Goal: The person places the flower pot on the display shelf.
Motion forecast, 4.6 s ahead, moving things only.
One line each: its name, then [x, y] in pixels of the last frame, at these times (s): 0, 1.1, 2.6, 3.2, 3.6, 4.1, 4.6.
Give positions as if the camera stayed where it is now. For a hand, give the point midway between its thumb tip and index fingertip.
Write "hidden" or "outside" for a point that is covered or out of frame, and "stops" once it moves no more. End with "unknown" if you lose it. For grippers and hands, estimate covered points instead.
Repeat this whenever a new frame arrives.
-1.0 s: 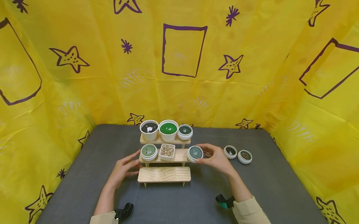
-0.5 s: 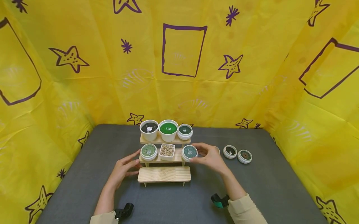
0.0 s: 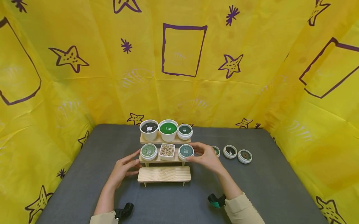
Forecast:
right hand: [185, 153] [183, 153] [204, 153] [217, 151] [228, 148] [243, 146] [248, 148]

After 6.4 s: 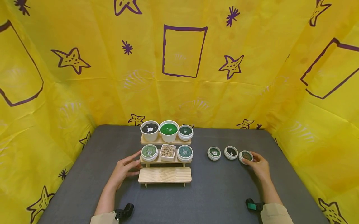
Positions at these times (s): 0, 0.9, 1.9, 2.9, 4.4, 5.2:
round white pot with brown-centered blue filling: [246, 157] [246, 153] [231, 146] [201, 153] [157, 178] [151, 175]
right hand: [246, 156] [246, 153] [230, 145] [199, 154] [152, 181] [145, 177]

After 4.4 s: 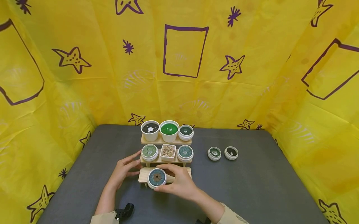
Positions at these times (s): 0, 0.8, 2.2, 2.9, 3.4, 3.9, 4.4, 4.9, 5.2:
round white pot with brown-centered blue filling: [157, 178] [151, 175] [149, 173] stops
right hand: [152, 180] [146, 177] [146, 175] [162, 179] [179, 178] [196, 172] [218, 157] [232, 149] [234, 149]

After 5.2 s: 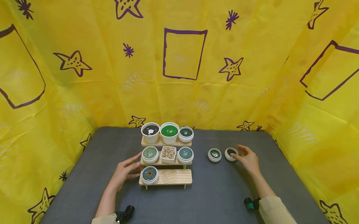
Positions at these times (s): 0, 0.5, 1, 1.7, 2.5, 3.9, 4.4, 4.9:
round white pot with dark navy filling: [231, 154] [232, 154] [232, 154] [234, 153] [226, 153] [193, 173] [184, 177] [174, 177]
right hand: [234, 150] [234, 154] [231, 155] [234, 153] [225, 155] [192, 175] [182, 179] [171, 179]

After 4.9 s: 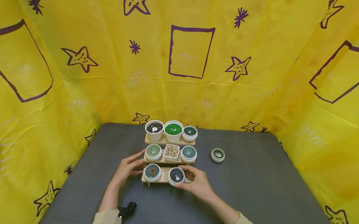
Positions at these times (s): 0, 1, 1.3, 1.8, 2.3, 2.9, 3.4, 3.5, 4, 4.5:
right hand: [173, 178] [168, 174] [169, 174] [177, 177] [191, 175] [212, 161] [220, 155] stops

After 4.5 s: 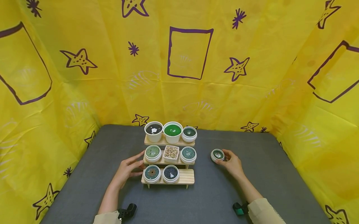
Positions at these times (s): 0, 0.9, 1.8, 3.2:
round white pot with dark green filling: [218, 156] [218, 156] [210, 161] [192, 175]
right hand: [217, 156] [217, 157] [209, 162] [190, 177]

